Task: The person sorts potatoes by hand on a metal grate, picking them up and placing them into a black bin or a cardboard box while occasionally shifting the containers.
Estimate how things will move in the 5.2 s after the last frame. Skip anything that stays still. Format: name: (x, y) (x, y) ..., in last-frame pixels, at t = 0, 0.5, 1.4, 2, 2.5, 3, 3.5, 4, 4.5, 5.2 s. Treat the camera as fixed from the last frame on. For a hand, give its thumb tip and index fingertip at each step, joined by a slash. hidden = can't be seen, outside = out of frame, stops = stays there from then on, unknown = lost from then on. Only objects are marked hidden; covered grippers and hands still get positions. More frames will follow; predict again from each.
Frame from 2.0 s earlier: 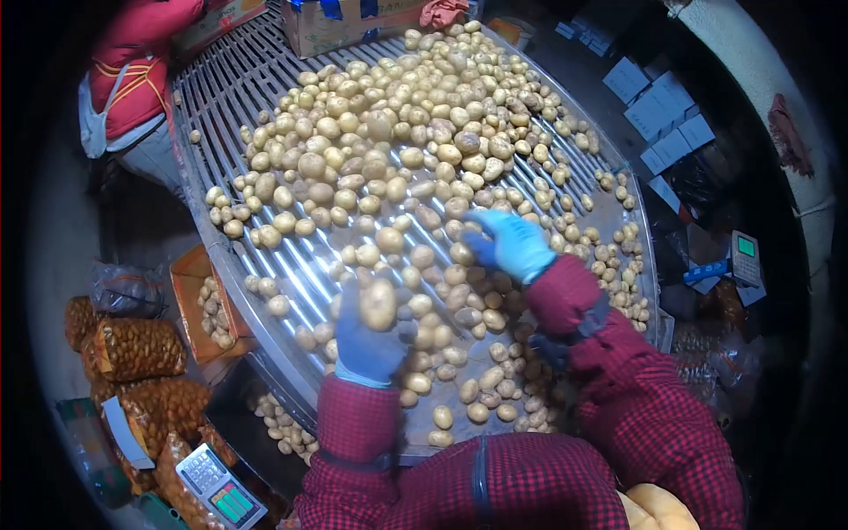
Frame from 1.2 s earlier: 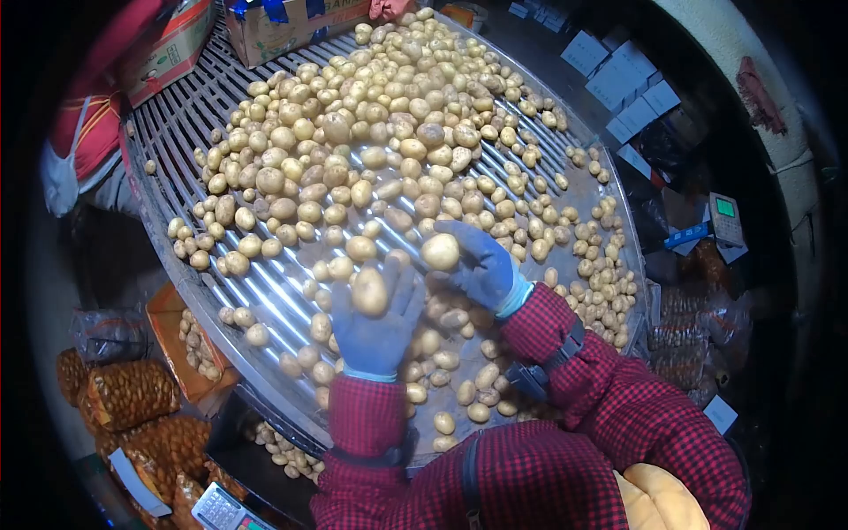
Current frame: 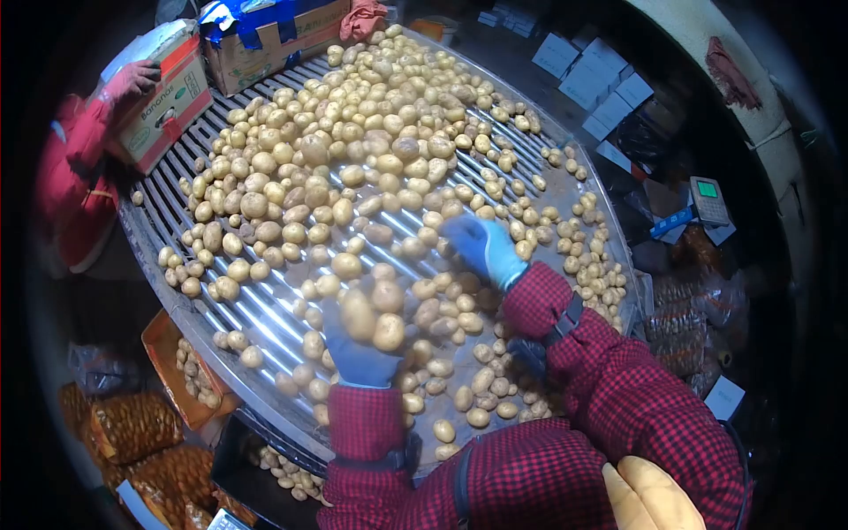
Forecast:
handful of large potatoes: (375, 313) (372, 307) (365, 305) (374, 304) (371, 301) (358, 315) (361, 311) (408, 496) outside (185, 447)
round pale potato: (388, 331) (390, 322) (389, 319) (394, 324) (390, 320) (380, 330) (383, 329) (430, 519) outside (222, 453)
brownish potato: (387, 297) (377, 290) (363, 294) (371, 297) (367, 292) (358, 301) (359, 299) (403, 491) outside (173, 430)
round tan potato: hidden (454, 210) (395, 285) (404, 288) (401, 283) (387, 292) (391, 291) (456, 481) outside hidden
left hand: (364, 305)/(352, 278) (342, 294)/(352, 271) (397, 303)/(342, 272) (399, 315)/(395, 279) (356, 295)/(353, 268) (338, 310)/(333, 280) (393, 330)/(364, 291) (414, 515)/(378, 450) outside/(318, 524) (137, 467)/(144, 413)
right hand: (445, 232)/(442, 224) (459, 202)/(447, 198) (424, 254)/(411, 237) (429, 217)/(416, 202) (432, 157)/(437, 135) (414, 193)/(421, 160) (477, 305)/(471, 271) (480, 306)/(471, 269) (483, 302)/(473, 267) (573, 132)/(559, 131)

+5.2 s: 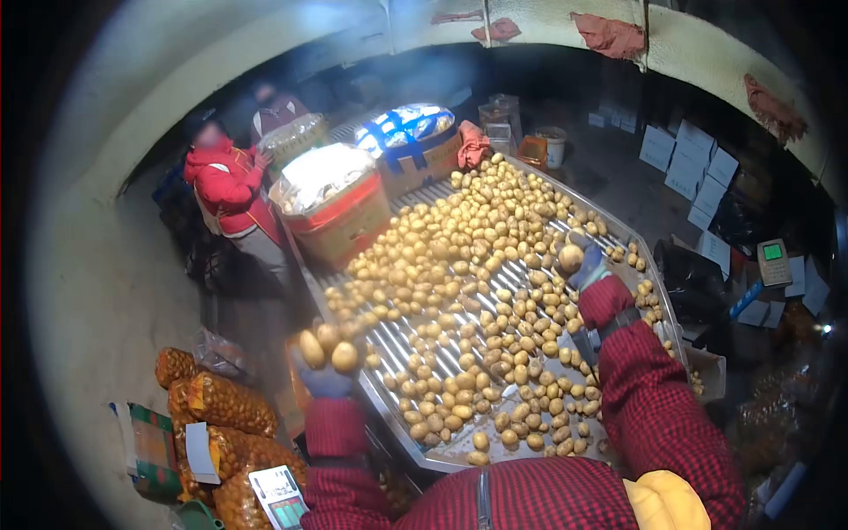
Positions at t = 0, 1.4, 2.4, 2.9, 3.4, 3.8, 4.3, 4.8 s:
handful of large potatoes: (329, 346) (330, 428) (360, 451) (364, 452) (364, 450) (309, 430) (299, 398) (320, 408)
round pale potato: (344, 356) (340, 448) (372, 465) (377, 465) (375, 465) (321, 442) (312, 408) (332, 418)
brownish potato: (329, 337) (327, 422) (359, 445) (362, 445) (361, 444) (304, 424) (294, 392) (315, 402)
round tan potato: hidden (352, 425) (379, 443) (383, 442) (383, 441) (322, 417) (312, 383) (332, 394)
pair of large potatoes: (571, 256) (600, 339) (563, 379) (564, 389) (564, 395) (566, 351) (534, 304) (523, 321)
left hand: (296, 343)/(319, 324) (341, 437)/(343, 425) (351, 433)/(365, 431) (356, 438)/(368, 434) (352, 437)/(362, 432) (284, 426)/(299, 424) (271, 404)/(287, 385) (292, 409)/(315, 389)
right hand: (575, 232)/(568, 233) (604, 360)/(577, 331) (567, 355)/(549, 361) (566, 367)/(549, 372) (565, 372)/(549, 377) (570, 325)/(552, 331) (533, 280)/(524, 285) (519, 297)/(506, 299)

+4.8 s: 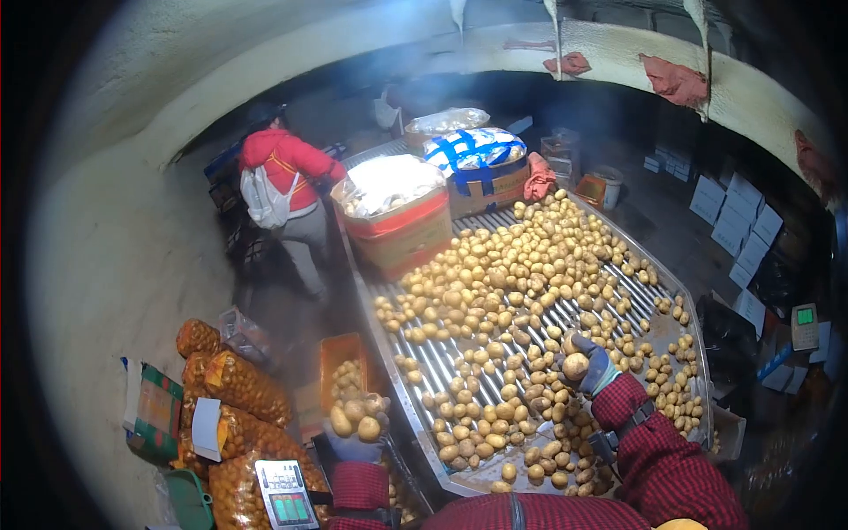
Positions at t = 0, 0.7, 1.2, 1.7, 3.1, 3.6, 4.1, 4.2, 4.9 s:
handful of large potatoes: (358, 416) (371, 432) (367, 435) (373, 453) (410, 424) hidden hidden hidden hidden
round pale potato: (368, 428) (381, 447) (378, 449) (381, 466) hidden hidden hidden hidden hidden
brownish potato: (354, 409) (369, 425) (365, 428) (371, 447) hidden hidden hidden hidden hidden
round tan potato: (374, 404) (391, 423) (386, 425) (390, 445) hidden hidden hidden hidden hidden
pair of large potatoes: (575, 360) (605, 358) (601, 362) (579, 407) hidden hidden hidden hidden hidden
left hand: (328, 412)/(356, 396) (348, 423)/(370, 420) (340, 427)/(361, 415) (351, 445)/(369, 436) (385, 415)/(406, 409) (338, 368)/(350, 366) (417, 381)/(386, 376) stops
right hand: (576, 337)/(562, 337) (612, 332)/(599, 336) (608, 335)/(592, 342) (585, 380)/(569, 384) (454, 410)/(455, 390) (527, 400)/(533, 386) (532, 420)/(540, 396) stops

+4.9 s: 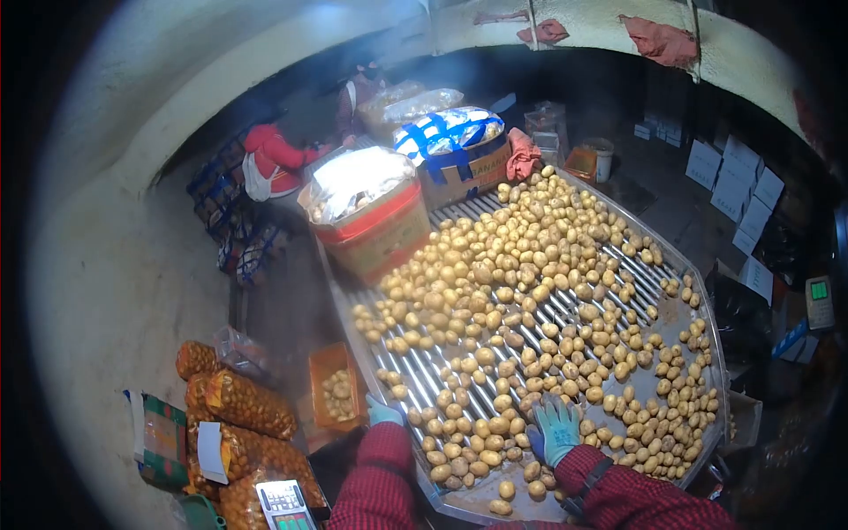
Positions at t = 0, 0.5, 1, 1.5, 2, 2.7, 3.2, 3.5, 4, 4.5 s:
handful of yellow potatoes: hidden hidden hidden hidden hidden hidden (484, 306) (497, 269) (474, 327) (435, 395)
left hand: (395, 398)/(369, 394) (394, 401)/(366, 392) (397, 402)/(363, 385) (453, 308)/(433, 289) (414, 315)/(413, 307) (453, 280)/(452, 266) (484, 314)/(484, 289) (504, 279)/(495, 267) (462, 315)/(486, 308) (400, 382)/(438, 371)

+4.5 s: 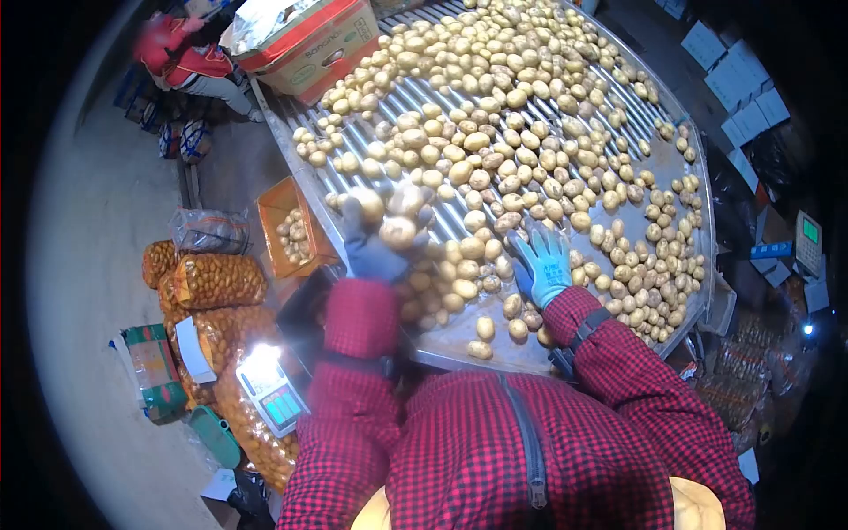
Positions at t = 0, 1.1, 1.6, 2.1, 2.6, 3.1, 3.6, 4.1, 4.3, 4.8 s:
large oval yellow potato: hidden hidden hidden hidden hidden hidden hidden (474, 197) (445, 199) (282, 266)
left hand: (343, 203)/(393, 182) (267, 193)/(265, 195) (397, 87)/(379, 66) (429, 52)/(420, 33) (433, 51)/(427, 47) (466, 114)/(476, 101) (474, 143)/(475, 126) (486, 207)/(475, 181) (457, 192)/(456, 185) (254, 250)/(274, 246)
right hand: (518, 263)/(512, 234) (515, 263)/(512, 235) (516, 261)/(512, 236) (526, 283)/(515, 249) (525, 261)/(513, 235) (521, 261)/(515, 236) (536, 260)/(537, 236) (539, 262)/(537, 239) stops

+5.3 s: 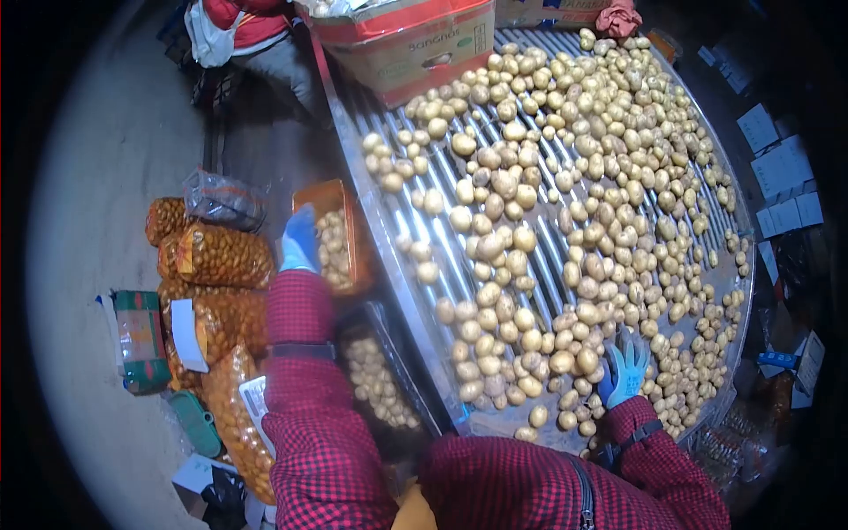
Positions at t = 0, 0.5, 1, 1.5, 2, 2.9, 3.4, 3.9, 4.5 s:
left hand: (306, 206)/(309, 207) (442, 167)/(415, 138) (473, 116)/(439, 101) (528, 132)/(514, 106) (510, 100)/(504, 86) (586, 245)/(599, 233) (566, 362)/(592, 350) (496, 412)/(506, 389) (524, 412)/(515, 394)
right hand: (603, 364)/(608, 348) (603, 364)/(609, 347) (603, 362)/(610, 344) (599, 364)/(607, 346) (600, 367)/(606, 342) (612, 361)/(617, 343) (676, 392)/(693, 369) (701, 366)/(705, 350) (709, 342)/(710, 330)

